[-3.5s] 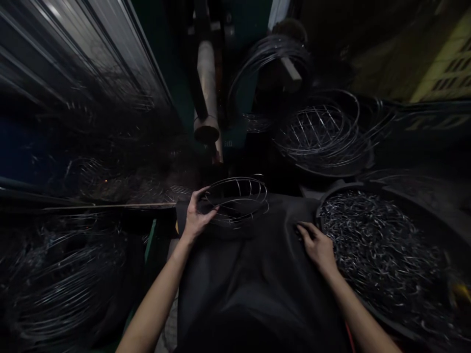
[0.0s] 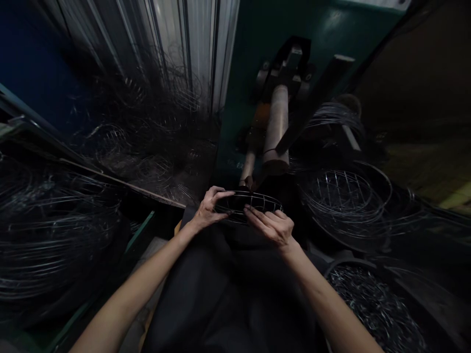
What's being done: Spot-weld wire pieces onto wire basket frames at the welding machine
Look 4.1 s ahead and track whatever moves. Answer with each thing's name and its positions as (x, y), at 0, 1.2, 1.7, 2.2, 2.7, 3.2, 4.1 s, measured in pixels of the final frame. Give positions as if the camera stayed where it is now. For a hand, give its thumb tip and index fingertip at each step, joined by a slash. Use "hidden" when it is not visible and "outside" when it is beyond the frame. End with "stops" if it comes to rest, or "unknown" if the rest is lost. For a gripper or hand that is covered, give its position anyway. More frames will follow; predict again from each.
round wire basket frame: (248, 207) (202, 181) (219, 199) (237, 218) (236, 220) (246, 220) (250, 208)
left hand: (232, 211)/(233, 192) (206, 199)/(208, 178) unknown
right hand: (253, 217)/(242, 210) (231, 218)/(229, 203) (318, 269)/(321, 271) unknown

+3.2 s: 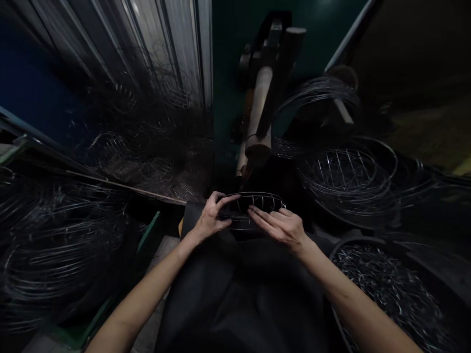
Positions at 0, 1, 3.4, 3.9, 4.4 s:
round wire basket frame: (250, 211) (253, 199) hidden (241, 218) (240, 211)
left hand: (229, 217)/(237, 196) (233, 208)/(241, 187) unknown
right hand: (259, 216)/(246, 211) (261, 209)/(250, 206) (296, 250)/(293, 245) (279, 249)/(273, 243) (243, 216)/(240, 203)

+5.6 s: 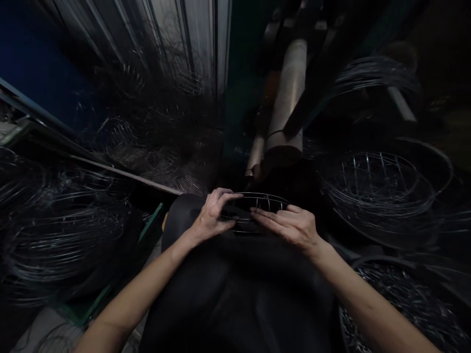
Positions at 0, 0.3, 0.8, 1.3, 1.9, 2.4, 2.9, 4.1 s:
round wire basket frame: (256, 213) (255, 210) (253, 208) (253, 199) (255, 192) (247, 188) (226, 206) (256, 211)
short wire piece: (250, 209) (253, 206) (248, 204) (251, 197) (253, 191) (242, 187) hidden hidden
left hand: (231, 217)/(240, 196) (233, 216)/(242, 194) (231, 213)/(239, 193) (230, 206)/(239, 188) (236, 199)/(242, 181) (228, 194)/(231, 176) (211, 200)/(207, 182) (238, 210)/(245, 190)
right hand: (262, 217)/(252, 213) (264, 215)/(254, 211) (263, 214)/(252, 210) (261, 209)/(251, 207) (261, 204)/(252, 201) (250, 204)/(238, 197) (346, 281)/(346, 273) unknown

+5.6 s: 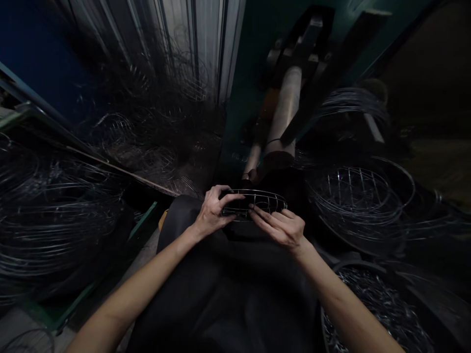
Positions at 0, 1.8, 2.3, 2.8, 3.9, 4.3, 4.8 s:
round wire basket frame: (253, 206) (232, 215) (222, 213) (226, 207) (235, 215) (237, 213) (238, 207)
short wire piece: hidden hidden hidden (286, 263) hidden hidden (232, 207)
left hand: (235, 213)/(242, 197) (210, 214)/(204, 188) (205, 215)/(203, 191) (208, 211)/(209, 188) (219, 217)/(229, 196) (219, 217)/(231, 196) (218, 212)/(227, 191)

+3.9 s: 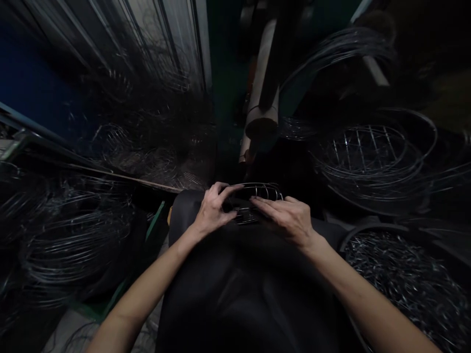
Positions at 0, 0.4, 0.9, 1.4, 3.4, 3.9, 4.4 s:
round wire basket frame: (252, 203) (253, 201) (253, 195) (253, 188) hidden (249, 198) (251, 199)
left hand: (235, 209)/(241, 186) (236, 208)/(244, 185) (232, 203)/(238, 181) (233, 199)/(238, 177) unknown
right hand: (256, 208)/(252, 199) (257, 206)/(255, 201) (258, 206)/(248, 200) (259, 199)/(249, 198) (262, 197)/(257, 186) unknown

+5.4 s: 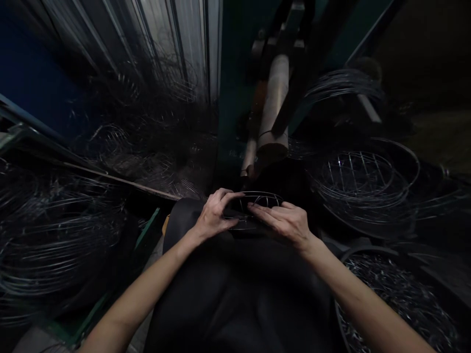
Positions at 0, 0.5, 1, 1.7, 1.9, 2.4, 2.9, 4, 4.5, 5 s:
round wire basket frame: (254, 210) (251, 210) (254, 202) (253, 197) (255, 198) (254, 196) (255, 192) (236, 242) (239, 245) (253, 230)
short wire piece: (244, 205) (245, 206) (250, 200) (249, 195) (251, 198) (250, 195) (250, 191) hidden hidden hidden
left hand: (237, 216)/(242, 195) (237, 215)/(243, 195) (236, 210)/(242, 189) (236, 205)/(242, 186) (237, 206)/(243, 186) (237, 205)/(244, 186) (237, 199)/(244, 179) (217, 237)/(219, 214) (217, 243)/(221, 214) (234, 232)/(237, 209)
right hand: (257, 215)/(247, 206) (257, 214)/(249, 209) (263, 208)/(252, 207) (259, 204)/(250, 203) (261, 206)/(253, 204) (259, 206)/(252, 204) (260, 201)/(251, 198) unknown

